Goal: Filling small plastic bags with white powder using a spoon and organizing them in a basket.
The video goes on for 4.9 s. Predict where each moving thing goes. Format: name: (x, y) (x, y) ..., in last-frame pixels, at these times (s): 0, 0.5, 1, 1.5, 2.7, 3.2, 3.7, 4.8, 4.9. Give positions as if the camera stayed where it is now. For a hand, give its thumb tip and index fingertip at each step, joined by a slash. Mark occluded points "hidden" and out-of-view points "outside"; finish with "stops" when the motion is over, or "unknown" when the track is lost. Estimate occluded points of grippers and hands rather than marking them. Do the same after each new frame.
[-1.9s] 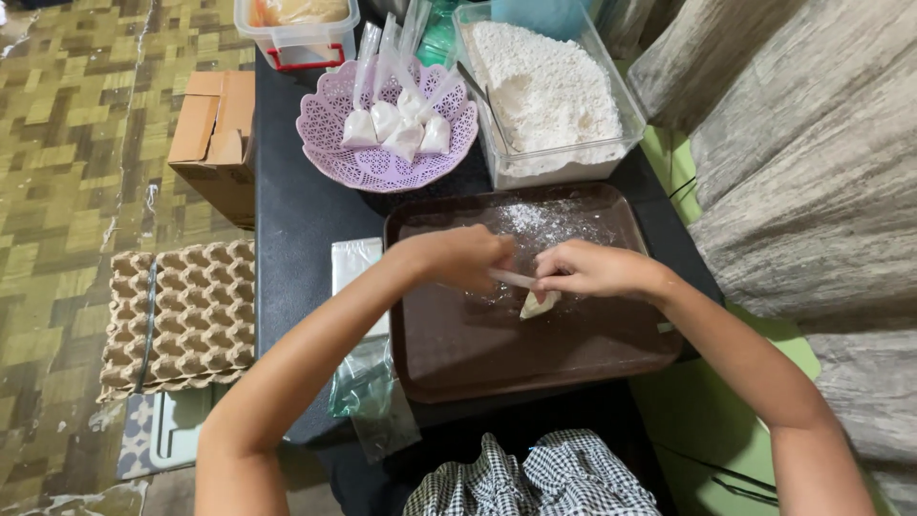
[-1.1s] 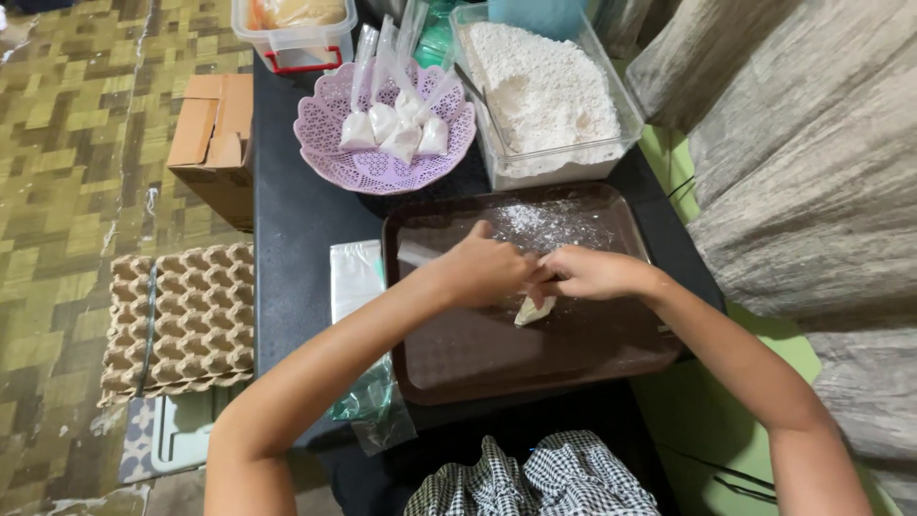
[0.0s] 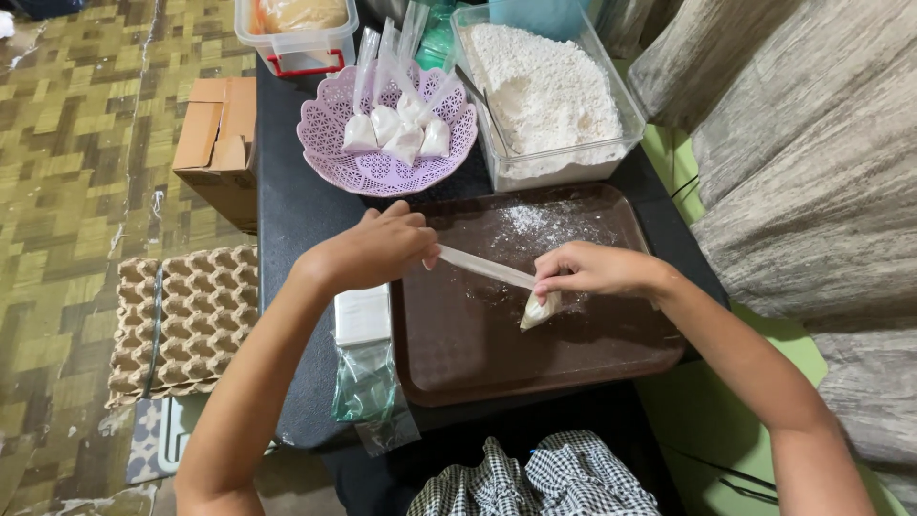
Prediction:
small plastic bag of white powder: (540, 304) (543, 309) (541, 294) (464, 281) (490, 240) (495, 242) (490, 248) (506, 318) (508, 309)
left hand: (424, 252)/(425, 269) (475, 228)/(477, 231) (516, 301)/(518, 294) (538, 307)/(522, 328) (481, 243)/(483, 240) (479, 262)/(483, 258) (486, 262)/(484, 261) (495, 307)/(490, 290) (492, 302)/(485, 282)
right hand: (537, 293)/(544, 308) (540, 297)/(542, 312) (548, 294)/(555, 292) (508, 283)/(488, 286) (482, 241)/(487, 225) (494, 234)/(512, 186) (497, 255)/(474, 208) (493, 300)/(525, 263) (494, 290)/(531, 255)

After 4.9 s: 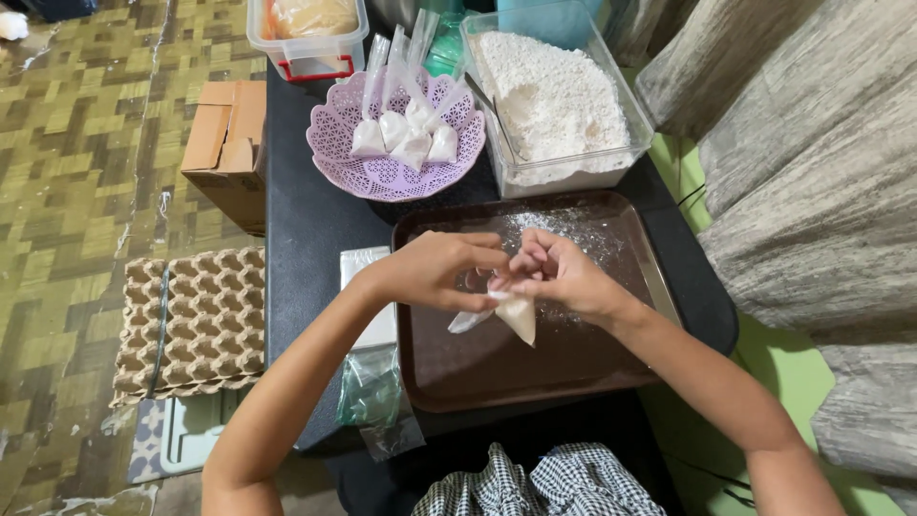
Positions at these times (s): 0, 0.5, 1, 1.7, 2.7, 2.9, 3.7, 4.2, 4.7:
small plastic bag of white powder: (516, 314) (527, 283) (504, 286) (492, 306) (484, 290) (488, 295) (496, 305) (501, 308) (496, 293)
left hand: (500, 306)/(493, 287) (523, 260)/(508, 256) (525, 264)/(527, 258) (522, 276)/(521, 291) (508, 267)/(516, 286) (516, 267)/(520, 289) (521, 277)/(526, 296) (525, 282)/(530, 301) (512, 269)/(526, 268)
right hand: (502, 294)/(539, 260) (526, 252)/(558, 243) (528, 257)/(523, 251) (525, 277)/(523, 265) (542, 233)/(537, 244) (552, 217)/(548, 224) (564, 210)/(560, 219) (576, 203)/(575, 213) (584, 193)/(580, 201)

